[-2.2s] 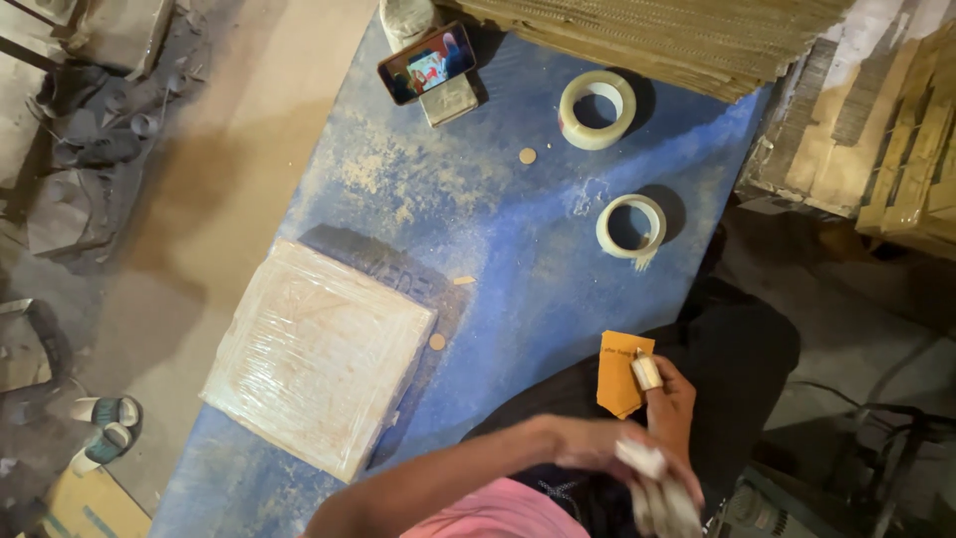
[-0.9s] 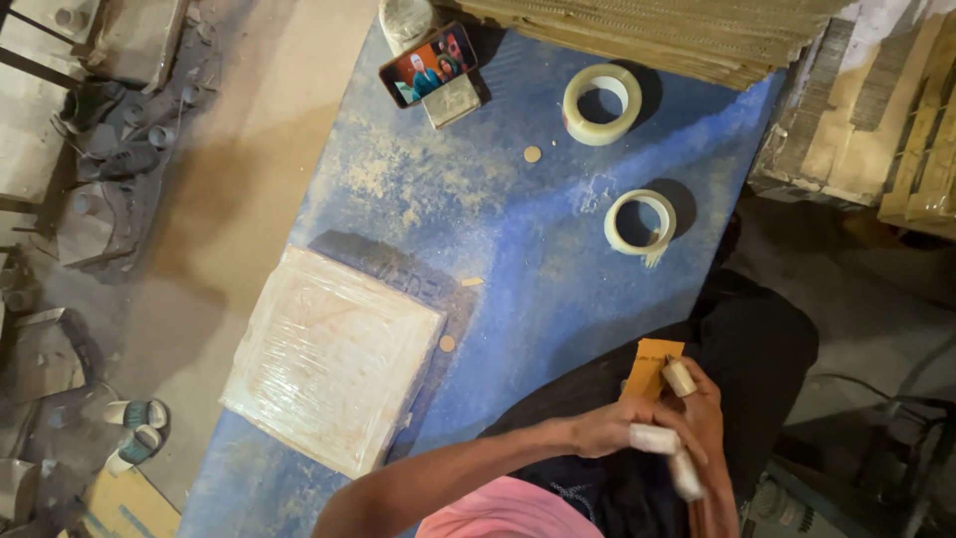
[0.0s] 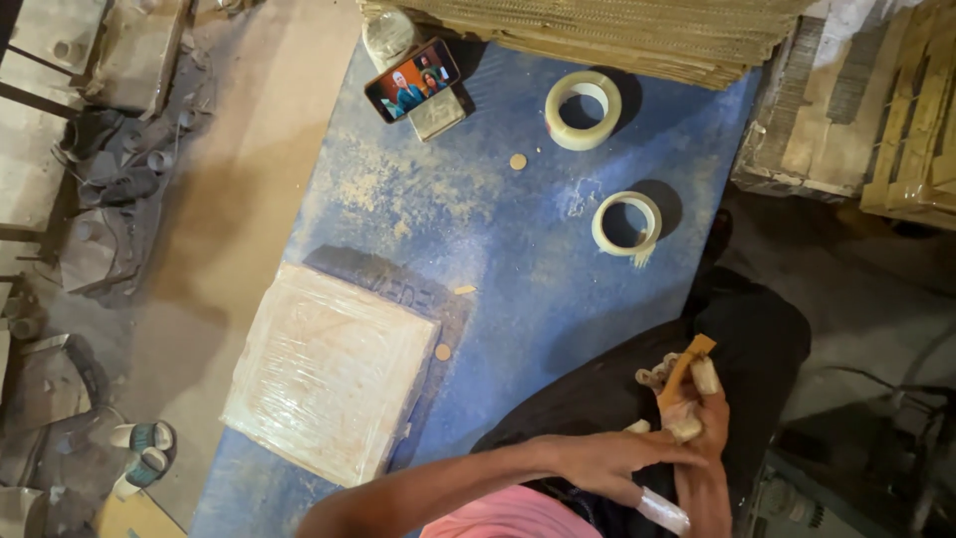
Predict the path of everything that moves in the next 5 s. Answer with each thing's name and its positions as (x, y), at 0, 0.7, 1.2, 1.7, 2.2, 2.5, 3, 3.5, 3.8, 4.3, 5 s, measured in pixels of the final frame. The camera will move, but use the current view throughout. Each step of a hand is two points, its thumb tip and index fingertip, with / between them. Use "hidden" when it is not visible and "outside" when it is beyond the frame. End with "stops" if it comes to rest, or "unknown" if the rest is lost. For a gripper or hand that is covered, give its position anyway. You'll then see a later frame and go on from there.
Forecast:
small orange card: (684, 368) (700, 406) (669, 518) (644, 518) (620, 534) (610, 535) (683, 444) (667, 419) stops
left hand: (652, 507)/(703, 463) (596, 390)/(632, 402) (627, 408)/(675, 421) (598, 399)/(655, 432) (612, 385)/(670, 401) (621, 407)/(665, 416) (672, 423)/(706, 416) (648, 396)/(686, 395) (650, 406)/(680, 397) stops
right hand: (708, 369)/(689, 356) (723, 399)/(711, 380) (694, 529)/(663, 517) (685, 523)/(643, 502) (630, 527)/(621, 519) (619, 518)/(592, 464) (676, 455)/(700, 424) (701, 413)/(678, 393) (698, 408)/(667, 390) stops

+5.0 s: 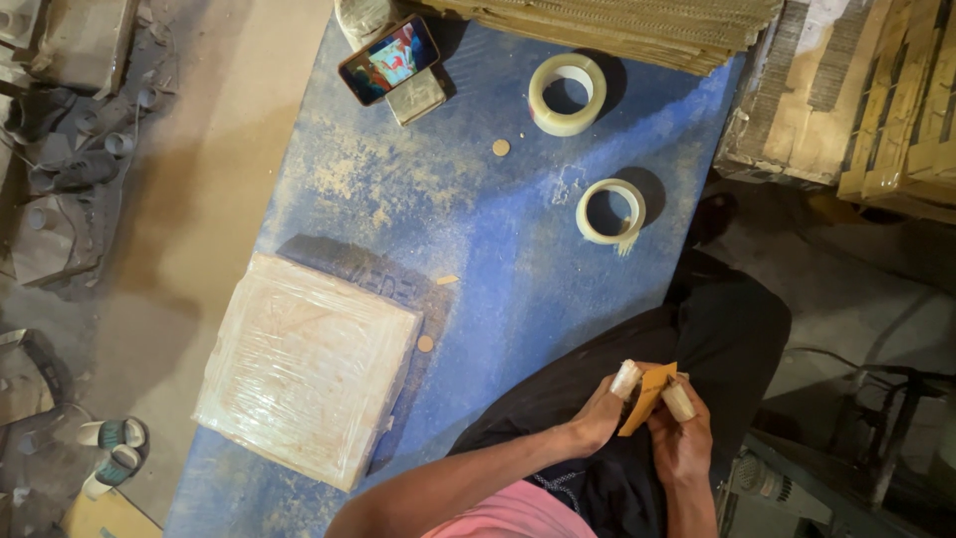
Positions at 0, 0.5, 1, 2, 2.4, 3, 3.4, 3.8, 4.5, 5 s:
small orange card: (648, 396) (648, 395) (648, 396) (645, 395) (645, 390) (627, 387) (625, 374) (619, 380) (618, 376) (625, 364)
left hand: (632, 384)/(662, 374) (638, 379)/(665, 375) (637, 376)/(665, 375) (633, 382)/(658, 376) (624, 360)/(655, 370) (589, 398)/(611, 376) (604, 378)/(611, 363) (598, 373)/(599, 359) stops
right hand: (678, 386)/(654, 371) (677, 387)/(653, 369) (677, 387)/(651, 369) (675, 390)/(653, 373) (673, 385)/(655, 371) (646, 393)/(641, 376) (652, 407)/(648, 381) (635, 415)/(626, 392) (640, 416)/(633, 385) (645, 423)/(640, 383)

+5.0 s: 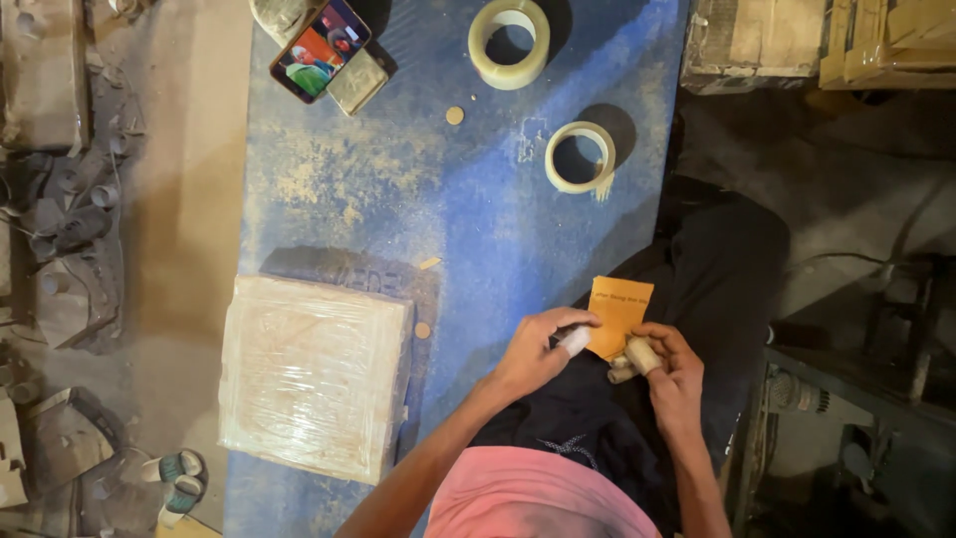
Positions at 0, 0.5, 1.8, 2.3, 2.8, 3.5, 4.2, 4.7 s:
small orange card: (617, 315) (611, 311) (610, 324) (613, 313) (617, 317) (608, 327) (622, 354) (613, 352)
left hand: (583, 334)/(592, 319) (591, 344)/(595, 313) (581, 350)/(592, 325) (590, 348)/(595, 319) (591, 349)/(593, 326) (589, 356)/(595, 329) (602, 349)/(611, 328) (596, 339)/(602, 326)
right hand: (651, 370)/(639, 331) (652, 375)/(634, 323) (626, 367)/(624, 331) (615, 368)/(619, 328) (623, 364)/(631, 331) (612, 369)/(622, 331) (632, 377)/(629, 357) (642, 376)/(652, 343)

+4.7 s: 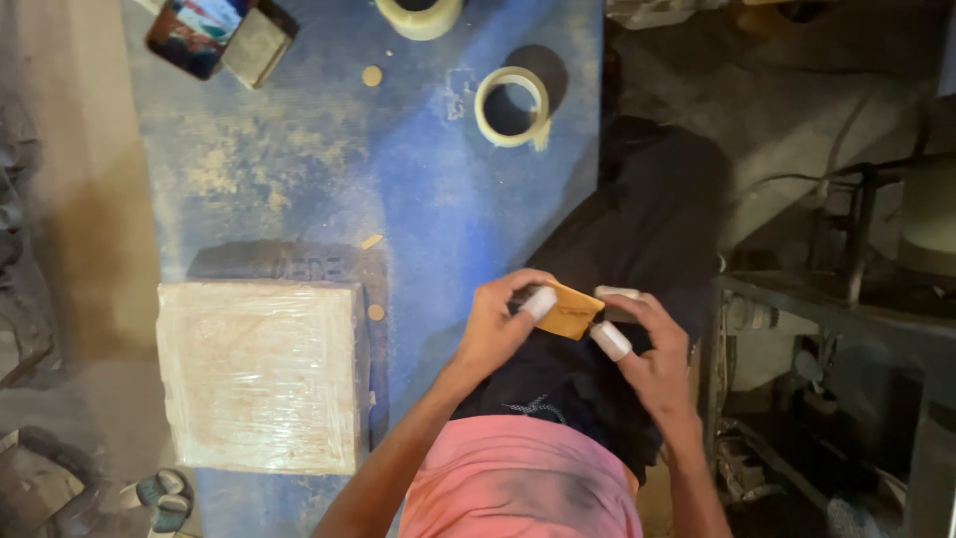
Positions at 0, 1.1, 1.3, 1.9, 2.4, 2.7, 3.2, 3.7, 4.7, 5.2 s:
small orange card: (568, 311) (581, 348) (576, 346) (579, 336) (662, 321) (629, 314) (614, 330) (582, 334) (589, 353) (596, 348)
left hand: (549, 300)/(554, 285) (552, 325)/(570, 309) (554, 329)/(566, 319) (557, 328)/(568, 318) (514, 313)/(524, 301) (547, 307)/(552, 281) (588, 321)/(595, 302) (550, 318)/(576, 302) (573, 329)/(597, 320) (581, 327)/(603, 320)
right hand: (599, 331)/(605, 296) (602, 338)/(604, 317) (604, 343)/(598, 317) (600, 331)/(593, 309) (698, 323)/(685, 305) (670, 318)/(663, 298) (644, 330)/(637, 312) (663, 354)/(638, 315) (647, 365)/(621, 333) (650, 361)/(625, 326)

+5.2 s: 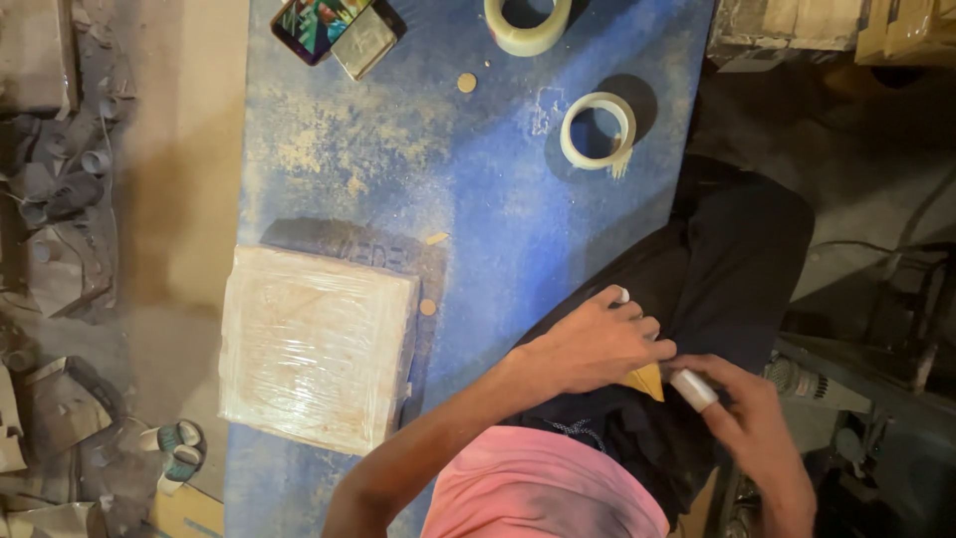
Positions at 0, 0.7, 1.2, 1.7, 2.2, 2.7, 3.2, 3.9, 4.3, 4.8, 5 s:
small orange card: (645, 378) (649, 384) (618, 264) (639, 347) (650, 324) (642, 351) (710, 365) (661, 360) (651, 371) (677, 367) (748, 366)
left hand: (635, 354)/(659, 352) (644, 358)/(668, 356) (590, 257)/(615, 241) (628, 322)/(642, 311) (624, 301)/(634, 287) (627, 335)/(639, 318) (617, 349)/(629, 340) (641, 342)/(657, 330) (648, 349)/(664, 337) (633, 342)/(646, 329) (592, 305)/(597, 297)
right hand: (699, 402)/(677, 362) (698, 400)/(676, 364) (679, 434)/(650, 406) (669, 354)/(674, 323) (680, 348)/(686, 330) (675, 370)/(673, 344) (746, 377)/(742, 357) (697, 375)/(683, 344) (675, 363)/(680, 340) (722, 371)/(724, 350) (795, 371)/(795, 359)

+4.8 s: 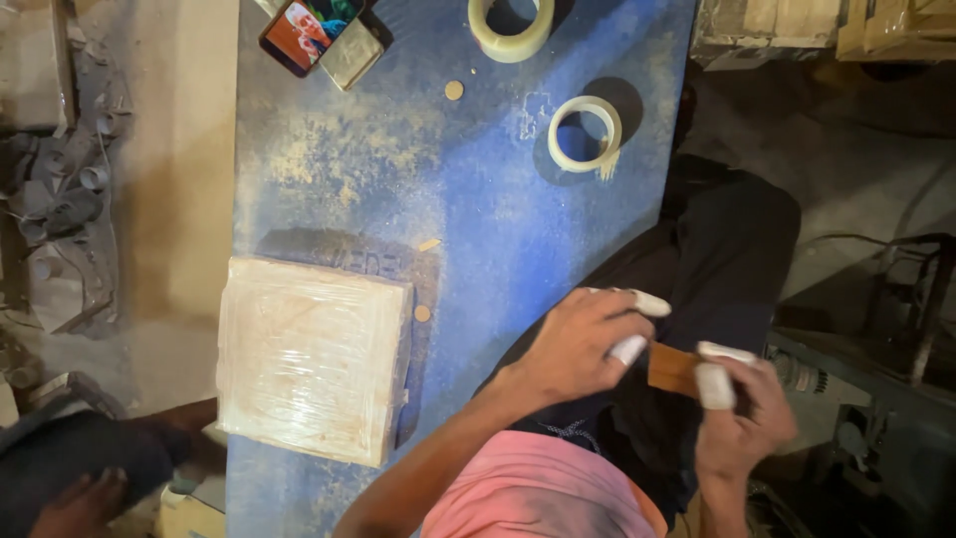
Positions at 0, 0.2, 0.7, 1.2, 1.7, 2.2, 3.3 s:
small orange card: (677, 371) (748, 368) (687, 400) (686, 394) (661, 380) (757, 373) (688, 395)
left hand: (632, 346)/(645, 333) (590, 310)/(595, 302) (668, 373)/(688, 359) (662, 385)/(680, 371) (652, 362)/(665, 349) (612, 340)/(622, 329) (659, 368)/(675, 358)
right hand: (722, 374)/(724, 353) (796, 373)/(796, 361) (698, 362)/(665, 363) (689, 364)/(673, 349) (680, 373)/(683, 352) (802, 370)/(802, 359) (710, 357)/(676, 346)

